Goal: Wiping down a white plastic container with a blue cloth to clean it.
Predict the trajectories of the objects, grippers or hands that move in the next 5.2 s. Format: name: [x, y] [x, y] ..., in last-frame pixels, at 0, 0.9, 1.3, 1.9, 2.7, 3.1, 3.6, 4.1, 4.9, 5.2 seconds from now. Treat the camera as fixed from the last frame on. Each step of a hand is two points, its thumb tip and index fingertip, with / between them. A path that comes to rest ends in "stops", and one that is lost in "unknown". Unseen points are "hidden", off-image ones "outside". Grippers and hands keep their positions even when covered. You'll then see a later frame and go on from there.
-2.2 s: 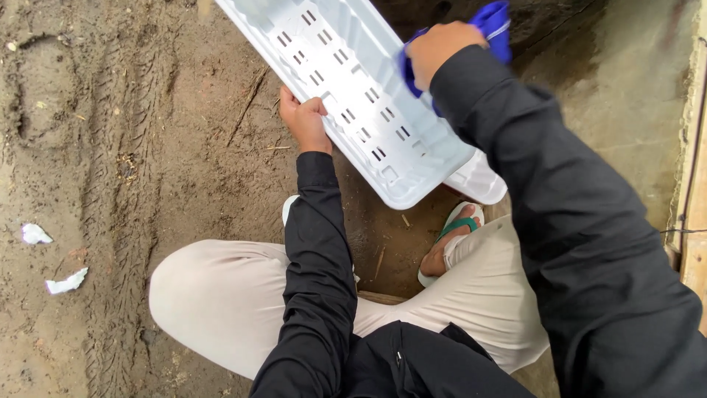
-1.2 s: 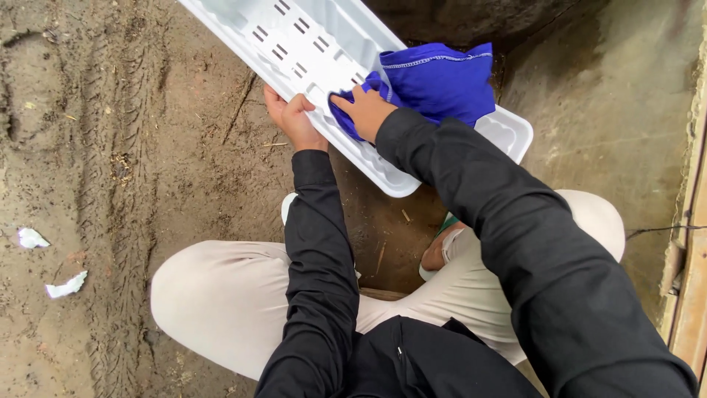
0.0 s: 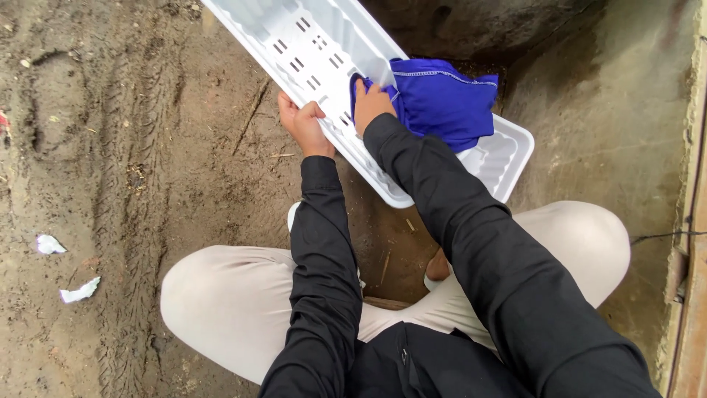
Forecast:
white slotted plastic container: [326, 72] [333, 71] [335, 76] [324, 77] [234, 74] [252, 65] [267, 64] [228, 45] [248, 17] [270, 6]
blue cloth: [433, 99] [437, 101] [444, 95] [435, 91] [406, 84] [420, 97] [437, 103] [421, 102] [350, 74] [339, 102]
left hand: [319, 116]/[299, 96] [317, 115]/[304, 96] [322, 106]/[300, 94] [341, 131]/[290, 97] [300, 131]/[238, 114] [324, 131]/[276, 115] [328, 133]/[282, 113] [292, 112]/[230, 98] [278, 45]/[244, 52] [273, 36]/[253, 48]
right hand: [361, 103]/[360, 77] [364, 115]/[364, 102] [390, 127]/[393, 121] [382, 128]/[386, 131] [386, 42]/[385, 38] [358, 111]/[365, 76] [358, 105]/[377, 78] [346, 88]/[346, 74] [355, 32]/outside [337, 51]/[320, 38]

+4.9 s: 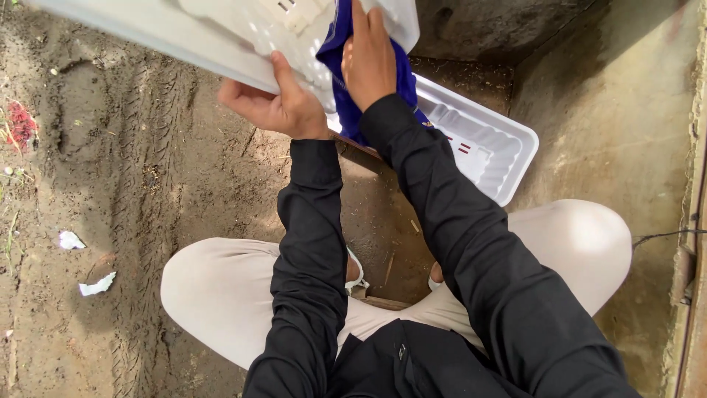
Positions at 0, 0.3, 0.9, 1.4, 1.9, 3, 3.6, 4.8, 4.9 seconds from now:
white slotted plastic container: [243, 31] [265, 19] [207, 23] [205, 39] [180, 44] [202, 41] [213, 39] [270, 26] [279, 26]
blue cloth: [348, 83] [339, 110] [343, 93] [344, 92] [353, 122] [339, 118] [356, 115] stops
left hand: [274, 58]/[240, 66] [270, 49]/[249, 62] [285, 59]/[282, 69] [277, 75]/[266, 78] [239, 73]/[227, 74] [267, 77]/[250, 74] [285, 71]/[280, 72] [286, 66]/[260, 52] [288, 62]/[270, 52]
right hand: [353, 41]/outside [335, 59]/[318, 47] [318, 17]/[321, 11] [337, 42]/[331, 30] [325, 90]/[319, 81] [334, 66]/[326, 59] [360, 52]/[362, 50] [343, 69]/[333, 59] [340, 56]/[319, 30]

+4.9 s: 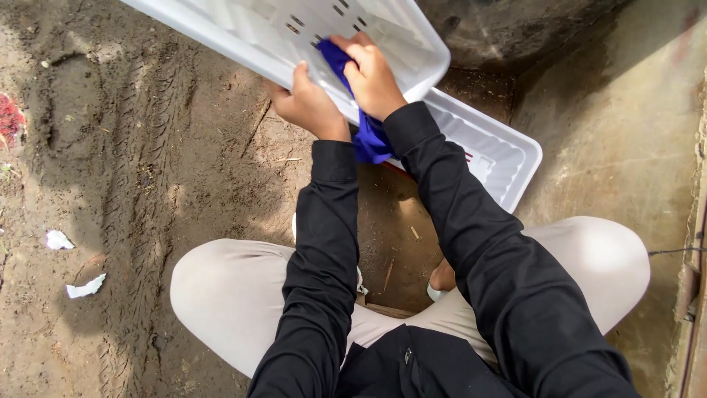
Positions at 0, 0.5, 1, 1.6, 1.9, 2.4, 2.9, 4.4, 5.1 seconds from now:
white slotted plastic container: [293, 33] [296, 38] [291, 45] [316, 64] [309, 60] [306, 58] [326, 62] [283, 65] [284, 59]
blue cloth: [365, 122] [376, 121] [426, 102] [437, 131] [434, 126] [434, 128] [430, 124] [438, 97] [445, 85]
left hand: [300, 69]/[282, 59] [303, 67]/[296, 60] [316, 92]/[301, 82] [349, 122]/[343, 112] [344, 124]/[335, 111] [337, 118]/[330, 105] [336, 107]/[309, 101] [305, 114]/[297, 112] [315, 111]/[278, 104]
right hand: [351, 64]/[331, 38] [368, 40]/[362, 30] [367, 0]/outside [349, 73]/[354, 65] [340, 74]/[332, 57] [344, 104]/[321, 90] [357, 78]/[358, 38] [390, 80]/[384, 49] [394, 68]/[394, 54]

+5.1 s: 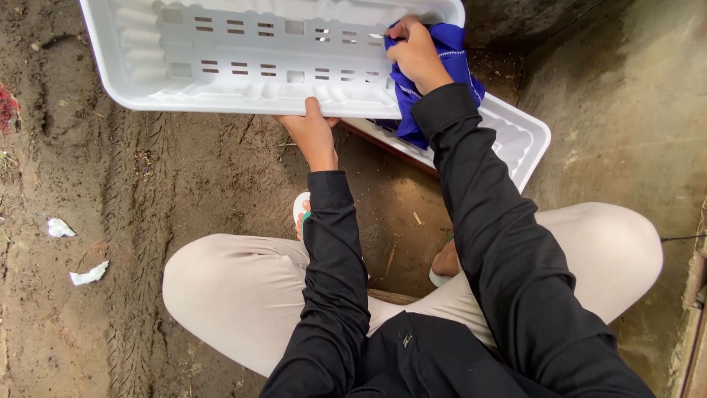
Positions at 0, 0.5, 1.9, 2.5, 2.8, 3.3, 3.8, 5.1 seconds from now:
white slotted plastic container: [276, 50] [292, 52] [286, 48] [287, 52] [288, 52] [290, 33] [292, 31] [301, 50]
blue cloth: [447, 72] [457, 86] [438, 92] [436, 91] [438, 88] [426, 94] [408, 117] [524, 59]
left hand: [311, 104]/[273, 97] [315, 102]/[291, 93] [310, 107]/[288, 97] [317, 109]/[292, 97] [319, 109]/[320, 105] [319, 96]/[318, 94] [322, 91]/[312, 91] [314, 96]/[311, 93]
right hand: [393, 55]/[393, 40] [412, 74]/[411, 72] [407, 67]/[401, 58] [395, 64]/[403, 36] [396, 61]/[398, 51] [412, 69]/[423, 43] [348, 107]/[339, 98] [403, 1]/outside

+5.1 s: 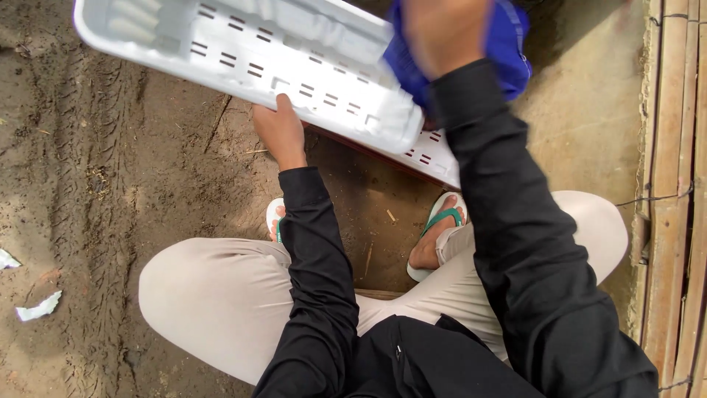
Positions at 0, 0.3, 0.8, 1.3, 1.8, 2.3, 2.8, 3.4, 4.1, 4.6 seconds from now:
white slotted plastic container: [265, 55] [272, 56] [292, 74] [304, 82] [313, 88] [341, 112] [355, 121] [358, 117] [353, 120] [351, 119]
blue cloth: [470, 50] [440, 70] [431, 96] [409, 95] [393, 114] [388, 120] [389, 107] [387, 86] [376, 55] [377, 54]
left hand: [280, 99]/[278, 97] [286, 102]/[284, 109] [275, 98]/[241, 84] [285, 108]/[255, 93] [290, 114]/[234, 73] [290, 120]/[266, 69] [304, 135]/[286, 79] [306, 138]/[287, 76] [303, 132]/[286, 82] [308, 133]/[286, 82]
right hand: [355, 1]/outside [378, 77]/[379, 76] [377, 119]/[382, 127] [364, 94]/[364, 92] [354, 71]/[351, 65] [353, 80]/[361, 79] [358, 80]/[363, 48] [357, 69]/[358, 62] [314, 75]/[315, 49] [318, 75]/[319, 47]

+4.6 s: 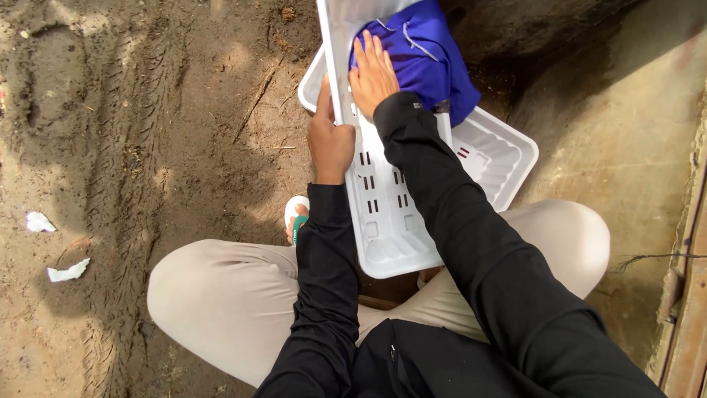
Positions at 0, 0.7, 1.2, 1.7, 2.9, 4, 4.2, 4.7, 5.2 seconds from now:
blue cloth: [420, 57] [416, 56] [417, 56] [417, 77] [413, 53] [408, 56] [411, 57] [424, 81] [386, 19]
right hand: [355, 71]/[359, 40] [349, 57]/[347, 48] [353, 55]/[347, 46] [352, 101]/[371, 72] [340, 26]/[340, 6] [349, 93]/[346, 69] [370, 91]/[370, 84] [394, 107]/[404, 107] [366, 19]/[375, 12]

